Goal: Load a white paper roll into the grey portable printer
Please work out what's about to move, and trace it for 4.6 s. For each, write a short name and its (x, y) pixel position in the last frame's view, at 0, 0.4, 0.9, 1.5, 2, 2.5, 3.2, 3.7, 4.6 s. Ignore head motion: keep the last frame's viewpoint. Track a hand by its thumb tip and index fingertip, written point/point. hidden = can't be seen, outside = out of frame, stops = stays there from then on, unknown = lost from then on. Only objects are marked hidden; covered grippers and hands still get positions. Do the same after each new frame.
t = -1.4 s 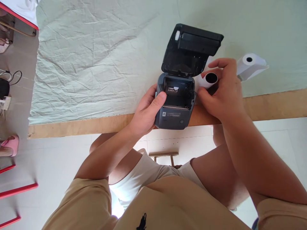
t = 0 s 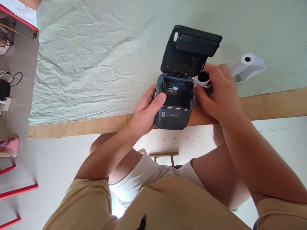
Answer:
thin white paper roll with wide core: (203, 80) (189, 87) (176, 100) (178, 114) (176, 114) (173, 113) (174, 112) (178, 98) (234, 66)
left hand: (167, 85)/(171, 90) (168, 90)/(170, 87) (174, 102)/(172, 90) (178, 116)/(165, 76) (170, 99)/(169, 84) (151, 80)/(169, 80) (148, 75)/(169, 92) (169, 88)/(170, 97) (160, 83)/(169, 91)
right hand: (196, 89)/(193, 65) (183, 92)/(185, 85) (174, 112)/(174, 115) (191, 103)/(187, 76) (176, 107)/(177, 79) (177, 107)/(180, 74) (181, 112)/(191, 78) (186, 90)/(182, 91) (205, 71)/(218, 65)

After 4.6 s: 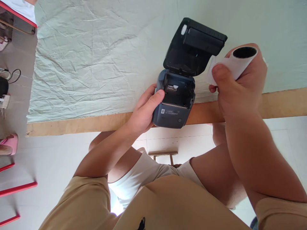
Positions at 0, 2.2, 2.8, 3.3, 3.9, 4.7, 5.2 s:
grey portable printer: (176, 95) (176, 95) (174, 88) (176, 98) (175, 99) (174, 99) (177, 94)
thin white paper roll with wide core: (235, 64) (208, 69) stops
thick white paper roll with narrow core: hidden (258, 46) (174, 97) (176, 113) (173, 114) (173, 113) (176, 101)
left hand: (159, 81)/(169, 90) (164, 85)/(167, 94) (171, 95)/(166, 77) (171, 111)/(162, 71) (168, 91)/(168, 84) (147, 77)/(168, 85) (154, 78)/(168, 87)
right hand: (206, 69)/(218, 64) (235, 80)/(240, 52) (177, 104)/(178, 110) (219, 94)/(213, 70) (181, 103)/(181, 78) (180, 103)/(179, 79) (198, 85)/(197, 84)

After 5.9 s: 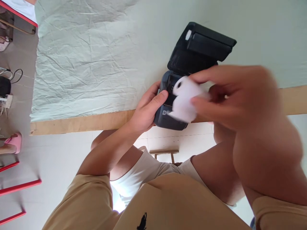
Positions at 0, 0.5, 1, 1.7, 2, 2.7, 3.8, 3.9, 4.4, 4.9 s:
grey portable printer: (174, 95) (176, 94) (176, 92) (176, 93) (176, 94) (176, 94) (178, 89) (178, 90) (176, 97) (175, 98)
thin white paper roll with wide core: (209, 67) (209, 67) (207, 70) (204, 77) (205, 77) (211, 73) (178, 101) (178, 101) (174, 110) (174, 111)
thick white paper roll with narrow core: (189, 93) (217, 73) (242, 56) stops
left hand: (167, 81)/(172, 89) (161, 80)/(171, 85) (162, 82)/(170, 87) (164, 83)/(170, 85) (164, 83)/(171, 86) (164, 82)/(170, 84) (177, 107)/(166, 72) (176, 108)/(165, 72) (170, 92)/(170, 83) (153, 71)/(166, 93)

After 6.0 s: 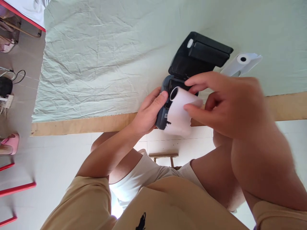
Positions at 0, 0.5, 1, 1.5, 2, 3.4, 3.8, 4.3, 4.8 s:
grey portable printer: (174, 89) (177, 95) (177, 95) (176, 95) (176, 96) (176, 96) (175, 101) (175, 91) (178, 100)
thin white paper roll with wide core: (185, 102) (219, 75) (207, 79) stops
thick white paper roll with narrow core: (237, 65) (237, 65) (237, 65) (236, 62) (236, 69) (215, 76) (184, 89) (175, 99) (179, 114)
left hand: (170, 81)/(170, 98) (158, 79)/(169, 96) (156, 80)/(169, 96) (157, 80)/(170, 94) (157, 80)/(170, 93) (170, 88)/(171, 91) (167, 91)/(169, 95) (176, 99)/(165, 76) (179, 111)/(164, 77)
right hand: (186, 103)/(185, 93) (194, 82)/(206, 79) (199, 91)/(204, 66) (219, 77)/(231, 52) (220, 85)/(228, 60) (197, 88)/(213, 57) (188, 91)/(179, 88) (178, 106)/(183, 116) (206, 93)/(211, 107)

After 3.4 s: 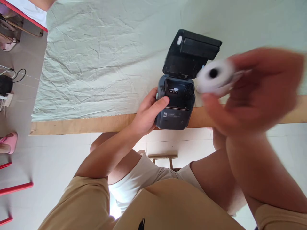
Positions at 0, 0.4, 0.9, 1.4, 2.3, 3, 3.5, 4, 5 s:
thick white paper roll with narrow core: (215, 77) (184, 90) (175, 100) (178, 115) (179, 115) (176, 98) (182, 104) (257, 67) (244, 65)
left hand: (171, 89)/(171, 92) (168, 91)/(170, 95) (176, 100)/(166, 77) (179, 111)/(164, 77) (160, 83)/(173, 85) (157, 77)/(169, 93) (175, 92)/(173, 100) (171, 83)/(170, 95) (167, 83)/(169, 96)
right hand: (197, 89)/(213, 58) (188, 92)/(179, 88) (178, 107)/(182, 117) (206, 94)/(211, 108) (178, 101)/(203, 113) (203, 90)/(210, 93) (186, 108)/(179, 103) (234, 75)/(232, 65) (199, 94)/(204, 74)

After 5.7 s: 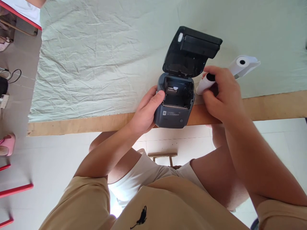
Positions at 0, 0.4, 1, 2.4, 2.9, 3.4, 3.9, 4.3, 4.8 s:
thin white paper roll with wide core: (206, 83) (222, 82) (176, 100) (174, 112) (173, 112) (179, 100) (227, 74) (207, 78) (210, 74)
left hand: (160, 82)/(170, 93) (166, 83)/(170, 90) (173, 105)/(169, 82) (150, 77)/(169, 88) (149, 76)/(169, 93) (170, 87)/(171, 99) (161, 78)/(165, 96) (159, 78)/(164, 96) (161, 78)/(167, 96)
right hand: (200, 92)/(197, 70) (200, 97)/(226, 68) (186, 110)/(179, 110) (181, 107)/(182, 76) (185, 106)/(195, 80) (181, 101)/(179, 99) (208, 77)/(211, 76) (195, 86)/(205, 70) (192, 95)/(192, 96)

